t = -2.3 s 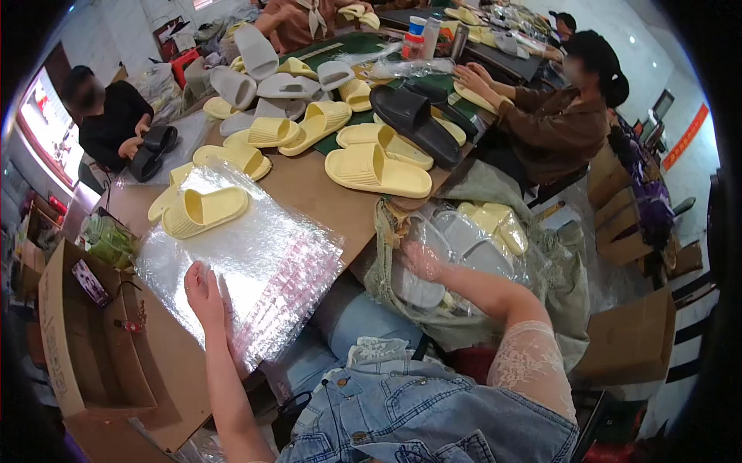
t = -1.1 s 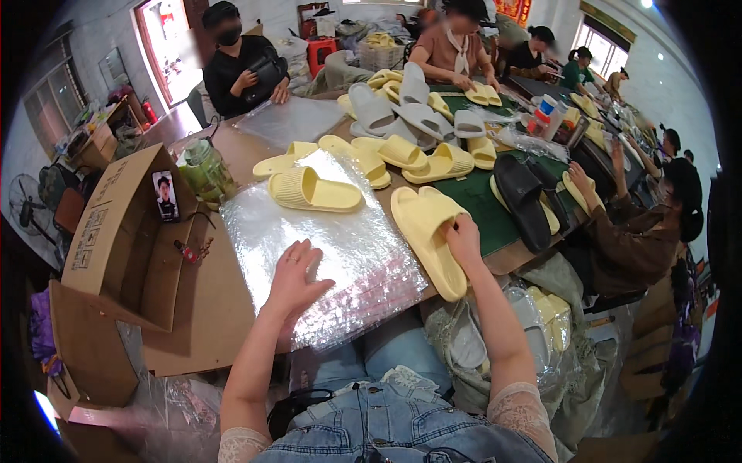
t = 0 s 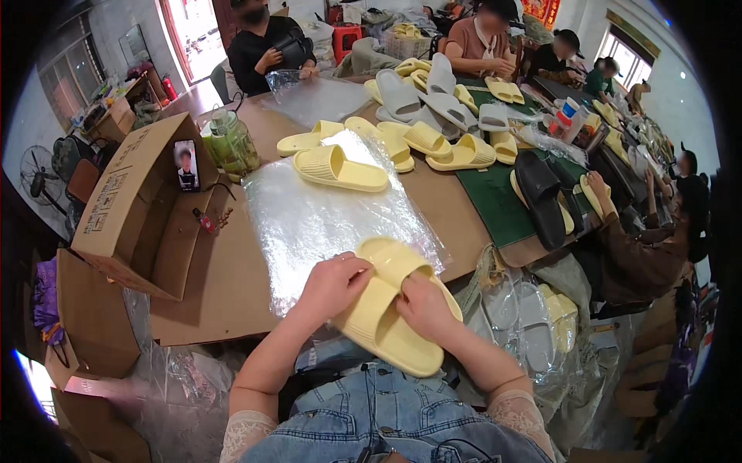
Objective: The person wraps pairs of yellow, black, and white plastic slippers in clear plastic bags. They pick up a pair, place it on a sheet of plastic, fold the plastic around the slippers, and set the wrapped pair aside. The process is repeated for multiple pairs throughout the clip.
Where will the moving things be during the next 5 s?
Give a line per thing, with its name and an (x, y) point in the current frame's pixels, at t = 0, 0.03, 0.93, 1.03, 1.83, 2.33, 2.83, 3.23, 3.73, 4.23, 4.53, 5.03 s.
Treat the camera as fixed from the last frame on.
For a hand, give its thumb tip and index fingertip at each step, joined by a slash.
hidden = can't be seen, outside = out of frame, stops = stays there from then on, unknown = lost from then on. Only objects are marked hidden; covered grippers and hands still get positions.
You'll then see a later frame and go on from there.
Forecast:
pair of yellow slippers: (397, 307) (393, 301) (368, 244) (369, 244) (372, 247) (369, 249) (373, 248) (361, 246) (400, 269) (545, 322) (550, 314) (547, 295)
clear plastic bag: (342, 237) (341, 238) (367, 259) (369, 259) (369, 258) (366, 259) (369, 260) (362, 256) (404, 280) (549, 328) (551, 320) (548, 305)
left hand: (365, 272)/(366, 266) (369, 274)/(369, 267) (362, 257)/(357, 225) (345, 245)/(340, 218) (332, 244)/(329, 217) (329, 243)/(327, 216) (329, 243)/(329, 220) (304, 228)/(309, 215) (295, 219)/(296, 213) (311, 230)/(308, 220) (312, 233)/(306, 221) (325, 233)/(319, 222)
right hand: (396, 302)/(403, 295) (394, 298)/(400, 292) (353, 241)/(363, 233) (353, 238)/(364, 232) (365, 313)/(373, 277) (364, 246)/(374, 237) (356, 244)/(374, 243) (346, 237)/(354, 234) (382, 264)/(389, 261) (543, 316)/(550, 319) (556, 308)/(560, 313) (545, 283)/(553, 283)

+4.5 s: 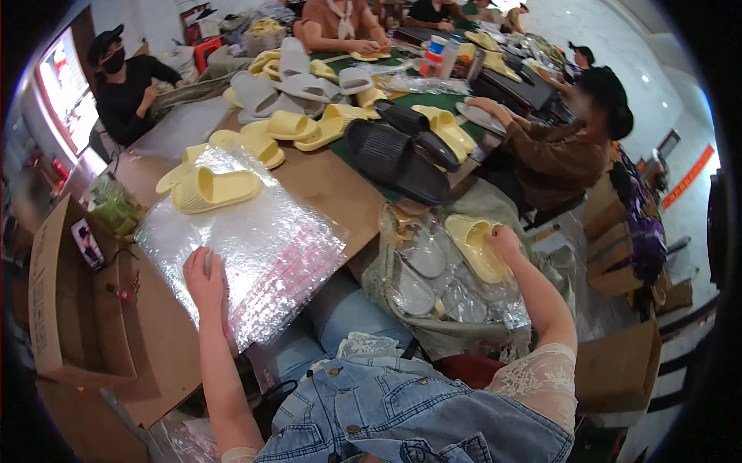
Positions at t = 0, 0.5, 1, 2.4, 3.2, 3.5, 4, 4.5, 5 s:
pair of yellow slippers: (478, 247) (468, 229) (450, 236) stops
pair of black slippers: (401, 152) (401, 152) (393, 155) (272, 236) (320, 245) (319, 246) (336, 261) (362, 261) (351, 270)
clear plastic bag: (481, 252) (472, 238) (451, 249) stops
clear plastic bag: (246, 245) (246, 245) (246, 245) (246, 245) (246, 245) (225, 258) (234, 259) (237, 251) (238, 254)
left hand: (215, 260)/(206, 251) (226, 255)/(218, 247) (221, 261)/(213, 253) (225, 259)/(218, 249) (263, 283)/(241, 253) (247, 281)/(236, 263) (257, 288)/(248, 271) (234, 272)/(234, 271) (220, 273)/(233, 271)
right hand: (487, 236)/(493, 239) (467, 217)/(476, 214) (430, 166)/(440, 146) (275, 226)/(291, 223) (325, 235)/(339, 234) (325, 236)/(338, 237) (355, 263)/(362, 258) (383, 253)/(375, 245) (374, 266)/(365, 253)

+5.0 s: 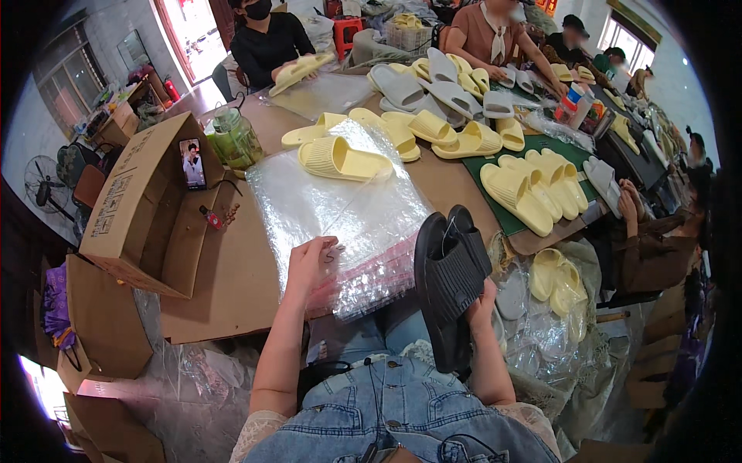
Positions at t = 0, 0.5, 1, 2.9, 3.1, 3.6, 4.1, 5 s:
pair of black slippers: (452, 281) (444, 283) (420, 279) (376, 237) (377, 237) (406, 238) (623, 247) (545, 284)
clear plastic bag: (344, 228) (342, 226) (345, 226) (387, 248) (389, 247) (420, 251) (620, 262) (544, 296)
left hand: (322, 239)/(334, 241) (336, 246)/(334, 243) (346, 253)/(348, 240) (343, 222)/(335, 199) (334, 218)/(325, 201) (327, 219)/(324, 207) (317, 215)/(317, 208) (316, 218)/(315, 210)
right hand: (469, 286)/(463, 271) (455, 287)/(458, 273) (417, 281)/(427, 271) (375, 218)/(391, 217) (377, 216)/(392, 218) (421, 239)/(435, 244) (621, 260)/(629, 268) (532, 258)/(538, 262)

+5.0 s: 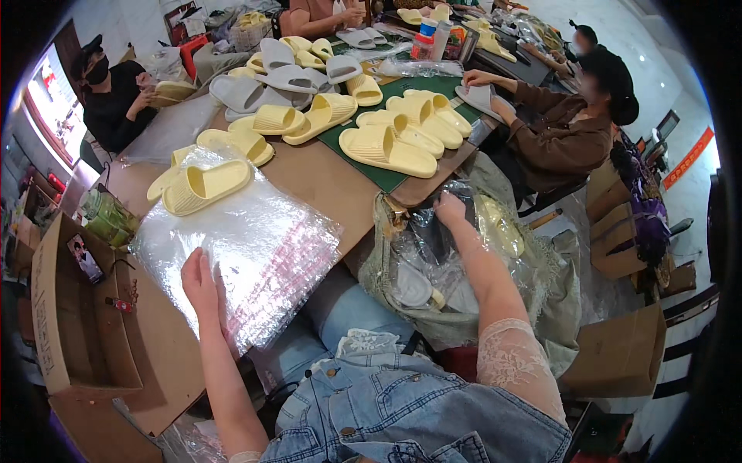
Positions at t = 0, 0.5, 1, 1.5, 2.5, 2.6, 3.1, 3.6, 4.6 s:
pair of black slippers: (441, 229) (442, 238) (427, 251) stops
pair of yellow slippers: (391, 146) (391, 146) (391, 146) (386, 147) (360, 188) (360, 187) (362, 188) (360, 190) (348, 224)
clear plastic bag: (450, 238) (451, 246) (433, 258) stops
left hand: (202, 260)/(199, 251) (204, 260)/(200, 250) (212, 259)/(206, 250) (215, 259)/(209, 251) (263, 291)/(237, 258) (262, 290)/(239, 261) (233, 271)/(237, 263) (222, 269)/(223, 263) (223, 265)/(221, 265)
right hand: (433, 200)/(441, 200) (437, 216)/(447, 213) (453, 250)/(452, 224) (391, 184)/(390, 165) (349, 184)/(365, 183) (348, 184)/(365, 184) (350, 184)/(365, 185) (349, 184)/(365, 185) (360, 238)/(354, 220)

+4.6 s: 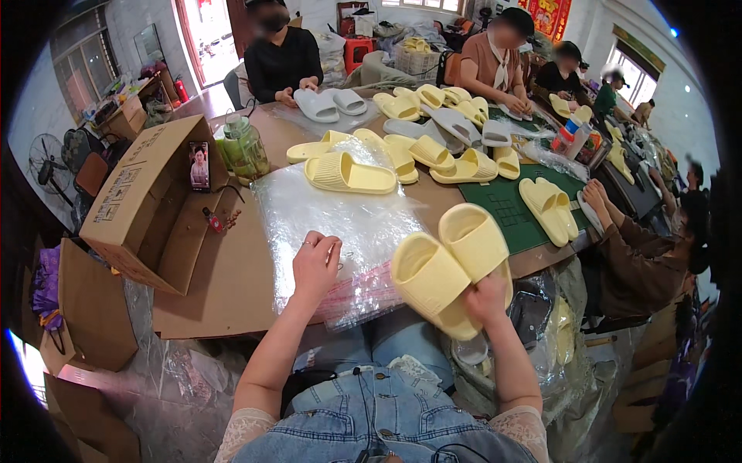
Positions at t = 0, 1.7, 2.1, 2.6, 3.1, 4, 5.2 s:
pair of yellow slippers: (453, 269) (387, 240) stops
clear plastic bag: (345, 237) (398, 260) (393, 263) (397, 263) stops
left hand: (338, 245)/(336, 245) (395, 342)/(410, 314) (349, 249)/(329, 212) (344, 250)/(328, 221) (341, 249)/(328, 222) (339, 247)/(326, 223) (246, 206)/(245, 204)
right hand: (462, 284)/(464, 267) (387, 232)/(398, 240) stops

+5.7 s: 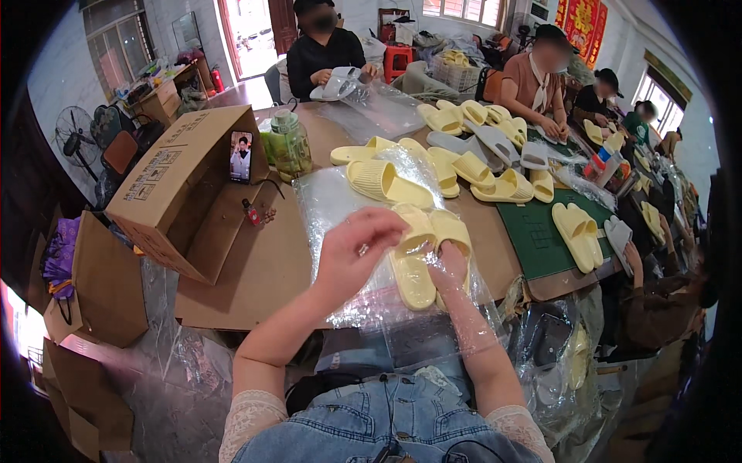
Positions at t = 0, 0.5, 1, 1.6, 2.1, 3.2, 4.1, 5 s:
left hand: (393, 239)/(399, 232) outside outside (456, 268)/(446, 262) (395, 255)/(391, 230) (376, 238)/(377, 235) stops

